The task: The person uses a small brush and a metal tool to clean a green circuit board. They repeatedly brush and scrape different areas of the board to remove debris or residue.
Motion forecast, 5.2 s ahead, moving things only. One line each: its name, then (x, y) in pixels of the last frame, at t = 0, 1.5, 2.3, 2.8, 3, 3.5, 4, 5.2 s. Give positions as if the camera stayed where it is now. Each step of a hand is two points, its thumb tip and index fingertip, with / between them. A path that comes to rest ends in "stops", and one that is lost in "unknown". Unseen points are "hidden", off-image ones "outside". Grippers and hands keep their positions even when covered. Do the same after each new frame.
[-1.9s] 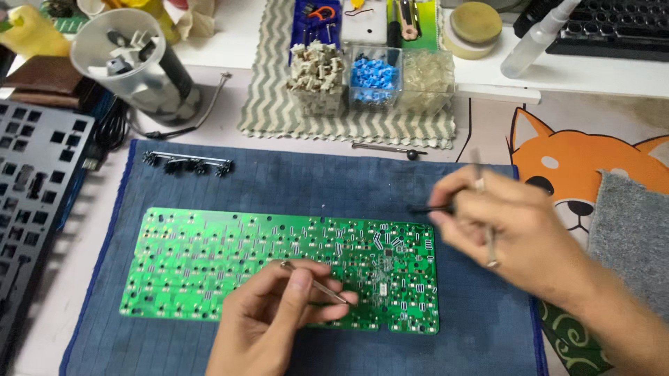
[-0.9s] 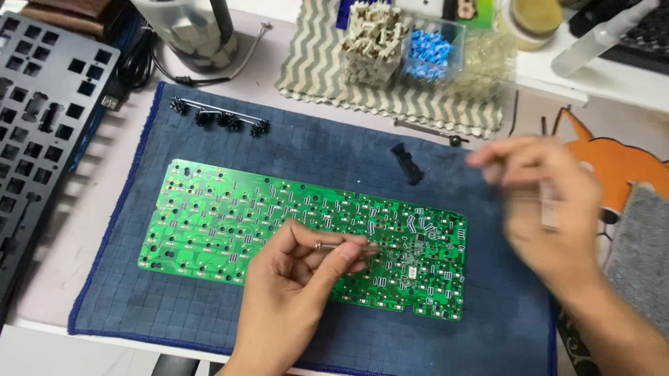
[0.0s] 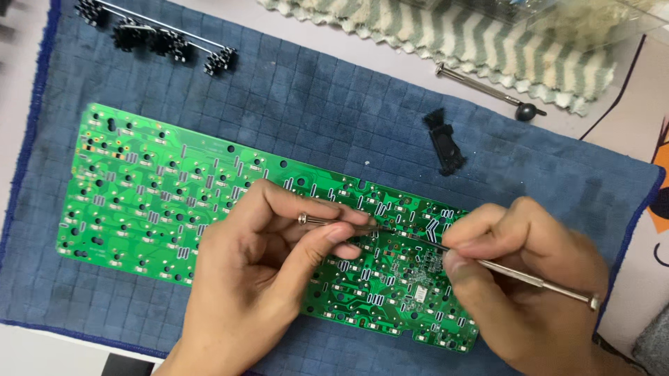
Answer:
short silver precision screwdriver: (343, 225) (344, 224) (346, 224) (339, 218) (332, 214) (324, 210) (324, 208) (296, 202)
long silver precision screwdriver: (504, 270) (477, 274) (478, 273) (486, 275) (478, 272) (478, 272) (479, 272) (508, 257)
left hand: (344, 234)/(336, 223) (347, 229)/(334, 226) (345, 234)/(328, 226) (339, 223)/(326, 216) (332, 219)/(320, 210) (323, 214)/(312, 205) (319, 211)/(313, 203) (291, 205)/(278, 193)
right hand: (450, 256)/(473, 261) (432, 249)/(457, 262) (431, 245)/(443, 251) (447, 253)/(468, 265) (440, 246)/(463, 264) (436, 247)/(469, 270) (434, 249)/(482, 279) (469, 244)/(503, 247)

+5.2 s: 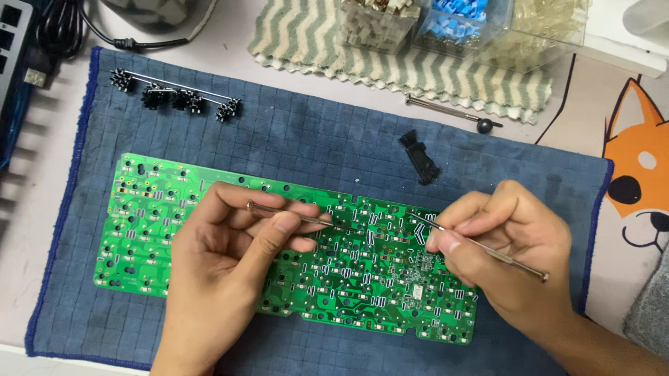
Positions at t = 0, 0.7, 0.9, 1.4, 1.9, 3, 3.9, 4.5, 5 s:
short silver precision screwdriver: (297, 216) (303, 215) (304, 214) (303, 206) stops
long silver precision screwdriver: (479, 247) (431, 267) (417, 269) (406, 274) (410, 277) (406, 279) (412, 282) (465, 241) (449, 252)
left hand: (293, 219)/(282, 210) (302, 217)/(294, 214) (303, 216)/(296, 215) (307, 211)/(303, 197) (304, 208)/(297, 185) (298, 211)/(286, 172) (293, 206)/(304, 198) (290, 204)/(301, 196) (297, 205)/(306, 193)
right hand: (447, 241)/(473, 238) (389, 257)/(433, 269) (384, 252)/(426, 276) (383, 238)/(407, 273) (387, 241)/(409, 282) (382, 244)/(417, 278) (382, 251)/(420, 276) (431, 229)/(467, 234) (404, 243)/(430, 244)

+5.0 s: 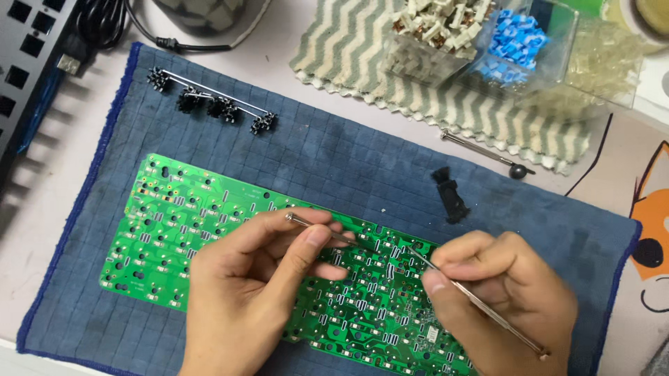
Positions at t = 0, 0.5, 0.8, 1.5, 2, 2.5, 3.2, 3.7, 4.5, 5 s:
long silver precision screwdriver: (477, 302) (430, 303) (421, 301) (421, 301) (421, 300) (422, 302) (420, 305) (423, 306) (431, 309) (430, 310)
right hand: (428, 283)/(458, 290) (389, 273)/(439, 312) (378, 272)/(423, 298) (380, 268)/(426, 303) (384, 268)/(424, 296) (385, 266)/(427, 304) (386, 262)/(423, 304) (392, 261)/(428, 305) (403, 268)/(415, 294) (401, 267)/(432, 305)

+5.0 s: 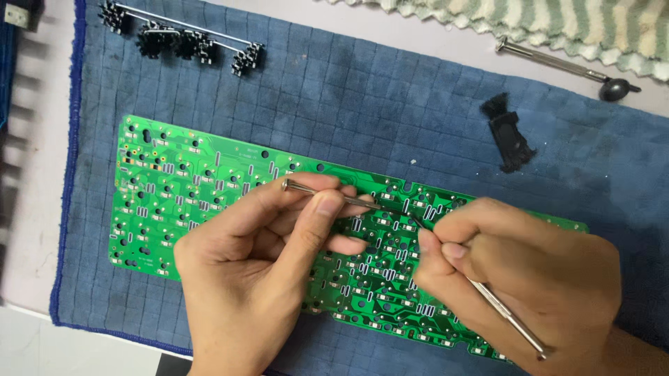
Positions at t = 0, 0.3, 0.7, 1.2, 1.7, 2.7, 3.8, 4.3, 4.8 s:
short silver precision screwdriver: (334, 197) (337, 197) (337, 197) (338, 200) (332, 206) (334, 206) (334, 205) (338, 209) (303, 193)
long silver precision screwdriver: (477, 284) (472, 283) (477, 285) (479, 282) (478, 284) (476, 278) (494, 282) (493, 284) (505, 283)
left hand: (335, 197)/(346, 192) (336, 199)/(346, 190) (336, 200)/(349, 189) (338, 203)/(348, 191) (335, 211)/(343, 190) (339, 214)/(344, 192) (340, 211)/(346, 194) (345, 216)/(351, 198) (297, 195)/(316, 173)
right hand: (438, 230)/(481, 278) (432, 227)/(485, 274) (436, 229)/(486, 277) (428, 231)/(478, 275) (424, 250)/(495, 285) (421, 249)/(496, 271) (436, 248)/(504, 279) (430, 246)/(513, 279) (440, 260)/(513, 280)

